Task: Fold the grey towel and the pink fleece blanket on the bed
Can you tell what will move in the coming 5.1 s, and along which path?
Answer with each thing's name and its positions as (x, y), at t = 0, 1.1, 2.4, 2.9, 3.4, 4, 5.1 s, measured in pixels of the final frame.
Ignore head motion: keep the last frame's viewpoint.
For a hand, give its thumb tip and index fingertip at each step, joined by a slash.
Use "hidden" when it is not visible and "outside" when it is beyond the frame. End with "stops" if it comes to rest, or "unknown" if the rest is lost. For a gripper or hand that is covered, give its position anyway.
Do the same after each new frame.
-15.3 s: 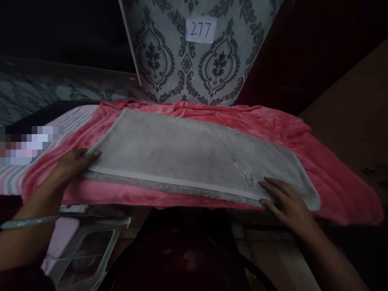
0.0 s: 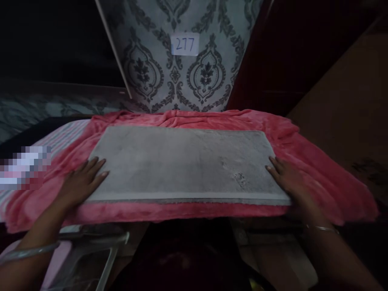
right hand: (267, 167)/(269, 159) (193, 195)/(186, 179) (281, 187)/(282, 178) (255, 160)/(256, 150) (235, 137)/(234, 130) (228, 143)/(227, 137) (200, 139)/(199, 130)

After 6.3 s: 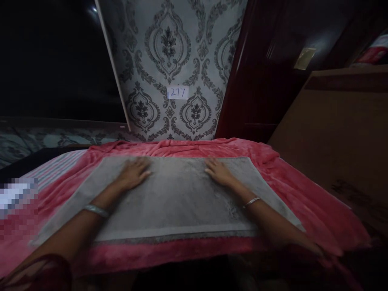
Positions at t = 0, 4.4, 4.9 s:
grey towel: (176, 194) (170, 213) (177, 201)

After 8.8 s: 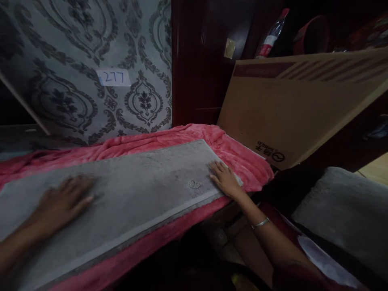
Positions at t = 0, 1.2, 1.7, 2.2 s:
right hand: (210, 177)/(209, 167) (207, 191)/(201, 182) (197, 179)/(193, 176) (190, 193)/(186, 180)

